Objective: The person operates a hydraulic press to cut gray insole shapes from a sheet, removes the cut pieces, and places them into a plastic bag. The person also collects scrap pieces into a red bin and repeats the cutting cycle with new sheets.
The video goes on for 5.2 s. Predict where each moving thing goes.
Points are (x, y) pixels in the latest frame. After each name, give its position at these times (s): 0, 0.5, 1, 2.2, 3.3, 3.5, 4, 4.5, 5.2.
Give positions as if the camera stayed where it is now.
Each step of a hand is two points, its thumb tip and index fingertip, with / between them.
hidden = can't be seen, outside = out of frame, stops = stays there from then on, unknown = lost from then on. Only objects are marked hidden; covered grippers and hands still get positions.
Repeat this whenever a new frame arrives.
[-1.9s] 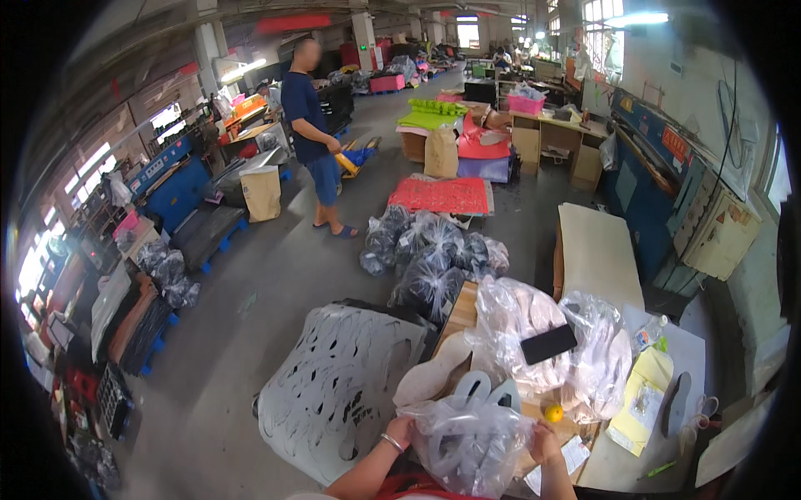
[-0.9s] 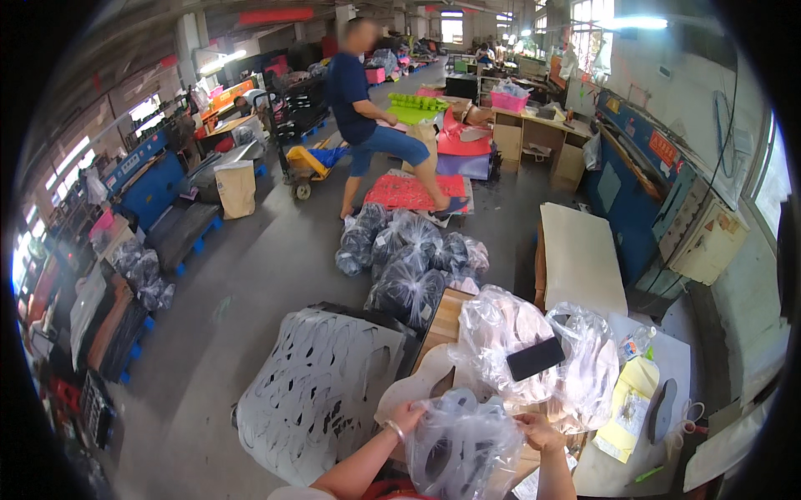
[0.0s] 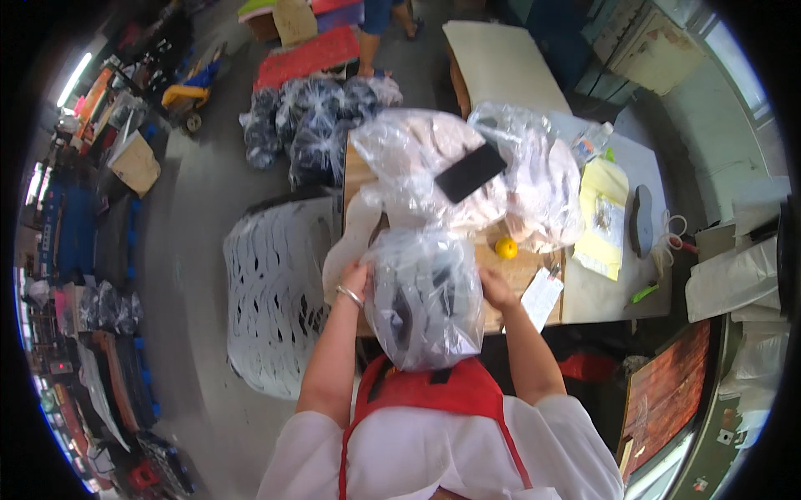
left hand: (372, 261)/(374, 259) (372, 300)/(374, 295) (365, 300)/(363, 299) (376, 248)/(369, 253) (373, 231)/(380, 225) (385, 232)/(385, 219) (389, 231)/(388, 230) (371, 303)/(372, 296) (365, 298)/(372, 299)
right hand: (474, 269)/(466, 273) (473, 285)/(462, 283) (473, 290)/(474, 298) (470, 247)/(461, 249) (448, 233)/(446, 234) (449, 233)/(446, 234) (461, 243)/(461, 246) (472, 303)/(466, 301) (472, 297)/(464, 297)

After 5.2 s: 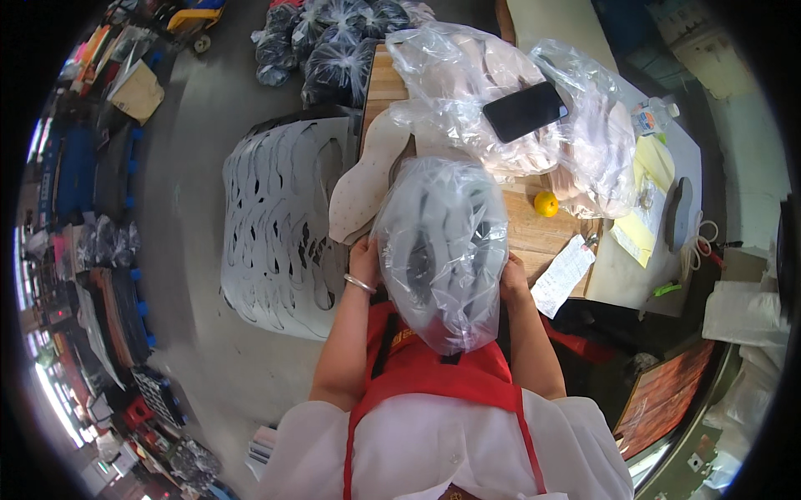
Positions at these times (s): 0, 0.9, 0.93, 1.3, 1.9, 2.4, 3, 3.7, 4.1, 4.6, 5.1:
clear plastic bag: (442, 254) (455, 240) (456, 240) (459, 220) (451, 238) (432, 249) (403, 377) (424, 317) (441, 311) (446, 289) (436, 275)
large bundle of gray shoe cutouts: (442, 256) (452, 245) (454, 244) (455, 228) (451, 242) (434, 253) (447, 272) (457, 247) (463, 244) (459, 249) (445, 251)
small stack of gray shoe cutouts: hidden hidden hidden hidden hidden hidden (464, 133) (414, 162) stops
left hand: (376, 234)/(384, 235) (398, 230)/(385, 231) (398, 229)/(387, 230) (413, 213)/(411, 225) (405, 218)/(406, 222) (385, 212)/(400, 215) (395, 201)/(401, 205) (411, 224)/(410, 212) (430, 245)/(425, 239) (456, 287)/(437, 247) (400, 173)/(399, 131)
right hand: (496, 249)/(487, 248) (506, 239)/(497, 235) (504, 238)/(497, 235) (468, 223)/(464, 222) (473, 229)/(464, 229) (491, 242)/(478, 238) (539, 299)/(534, 284) (499, 299)/(492, 282) (519, 225)/(526, 210) (507, 197)/(526, 163) (491, 201)/(501, 178)

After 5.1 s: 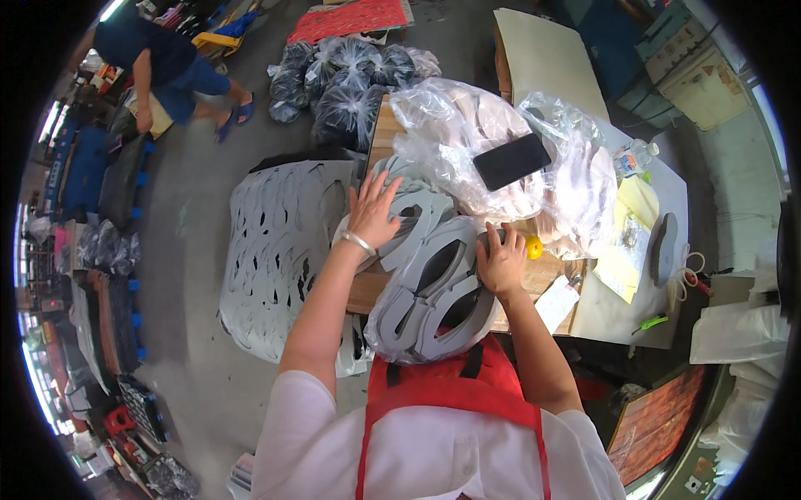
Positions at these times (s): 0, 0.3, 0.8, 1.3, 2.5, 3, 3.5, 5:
large bundle of gray shoe cutouts: (436, 290) (433, 290) (434, 291) (434, 309) (434, 309) (434, 309) (434, 309) (435, 298)
small stack of gray shoe cutouts: (407, 210) (409, 219) (380, 162) (351, 147) (445, 330) (443, 382) (486, 464) (436, 254)
single gray U-shaped cutout: hidden hidden hidden (390, 141) (515, 252) (592, 273) stops
left hand: (398, 217)/(399, 178) (409, 209)/(421, 180) (360, 162)/(353, 148) (344, 132)/(345, 121) (386, 290)/(428, 248) (337, 346)/(454, 253) (339, 298)/(353, 279) (383, 317)/(373, 288)
right hand: (480, 245)/(490, 223) (479, 245)/(489, 223) (484, 248)/(503, 222) (464, 252)/(457, 245) (560, 357)/(573, 335) (493, 328)/(526, 289) (476, 419)/(457, 387) (456, 236)/(468, 215)

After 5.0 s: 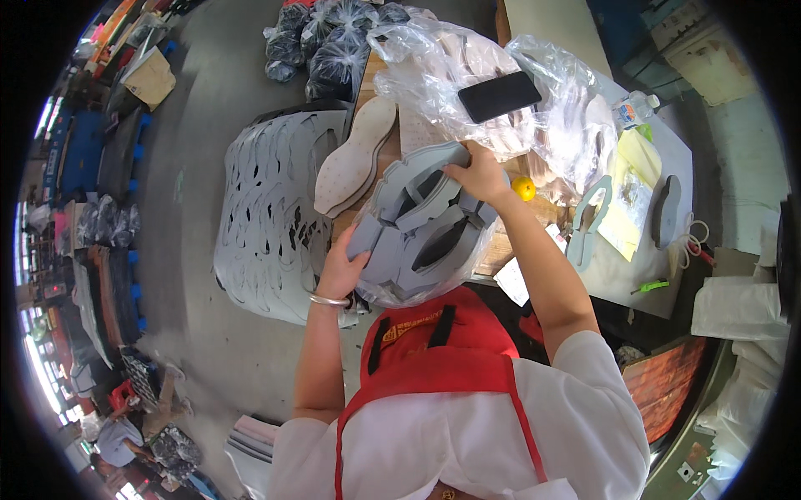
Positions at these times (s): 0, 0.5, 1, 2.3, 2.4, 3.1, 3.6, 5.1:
clear plastic bag: (419, 262) (424, 260) (423, 260) (423, 260) (423, 260) (443, 261) (432, 230) (431, 243)
large bundle of gray shoe cutouts: (419, 234) (424, 230) (427, 226) (437, 239) (436, 239) (438, 240) (439, 239) (410, 274)
small stack of gray shoe cutouts: (419, 185) (416, 191) (417, 187) (426, 208) (425, 208) (436, 208) hidden hidden
left hand: (367, 255)/(357, 225) (363, 262)/(352, 230) (394, 203)/(382, 169) (407, 214)/(404, 180) (405, 214)/(404, 180) (420, 223)/(407, 184) (447, 266)/(451, 226) (377, 310)/(378, 306)
right hand: (442, 170)/(455, 151) (431, 169)/(445, 155) (472, 218)/(518, 207) (481, 189)/(482, 183) (482, 191)/(484, 184) (493, 171)/(493, 180) (487, 158)/(492, 159) (481, 239)/(465, 210)

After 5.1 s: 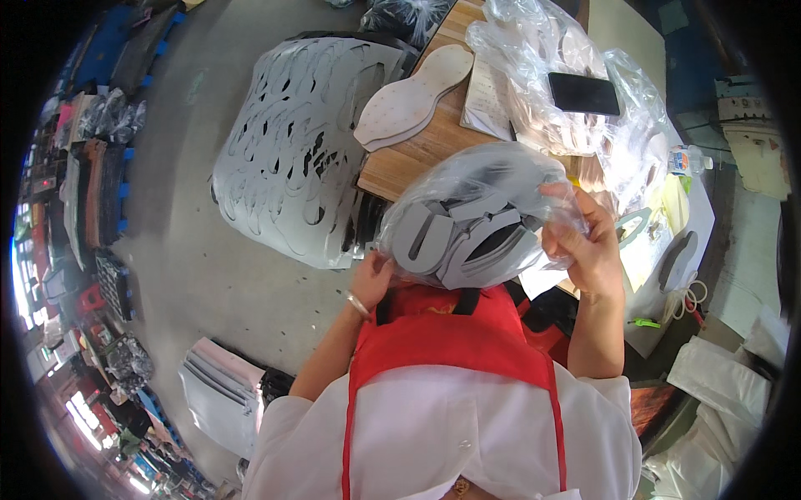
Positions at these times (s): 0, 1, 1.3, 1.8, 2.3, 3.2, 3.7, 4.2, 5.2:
clear plastic bag: (476, 210) (573, 220) (537, 172) (520, 201) (517, 167) (517, 167) (517, 167) (517, 167) hidden
large bundle of gray shoe cutouts: (463, 237) (541, 223) (514, 164) (509, 177) (509, 177) (509, 177) (509, 177) (509, 177) hidden
single gray U-shaped cutout: (632, 227) (632, 227) (632, 227) (632, 227) (632, 227) (632, 227) (610, 220) (623, 358) outside
left hand: (386, 263)/(387, 258) (282, 162)/(390, 83) (413, 121)/(432, 69) (343, 166)/(349, 117) (307, 175)/(284, 87) (560, 317)/(567, 316) (604, 203)/(601, 189) (610, 343)/(614, 340) (363, 492)/(357, 489)

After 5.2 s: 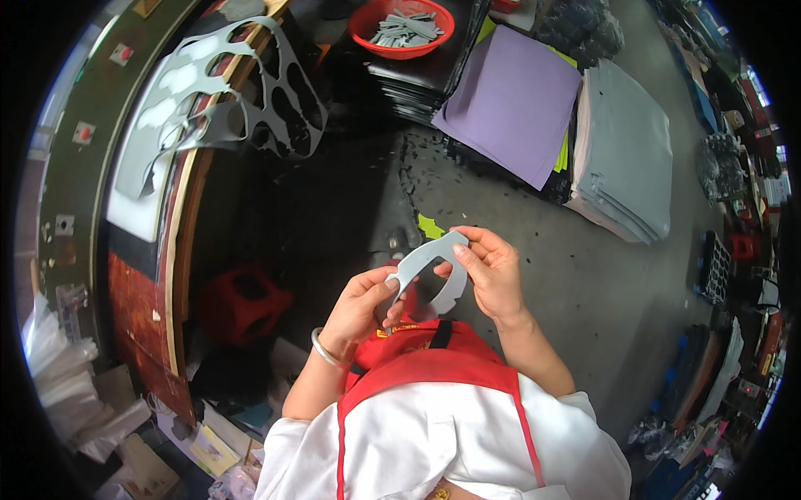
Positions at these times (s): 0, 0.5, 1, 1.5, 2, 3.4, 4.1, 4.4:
single gray U-shaped cutout: (429, 265) (450, 87) (502, 20) (484, 20) (452, 4) stops
bunch of small gray cut pieces: (407, 31) (407, 31) (407, 31) (407, 31) (409, 32) (409, 59) stops
left hand: (394, 280)/(408, 282) (432, 123)/(442, 112) (456, 60)/(460, 50) (437, 41)/(443, 37) (414, 27)/(405, 24) (400, 66)/(409, 61) (415, 48)/(410, 36) (402, 69)/(397, 66)
right hand: (457, 246)/(449, 231) (467, 91)/(460, 83) (529, 11)/(525, 4) (506, 18)/(504, 18) (466, 15)/(463, 20) stops

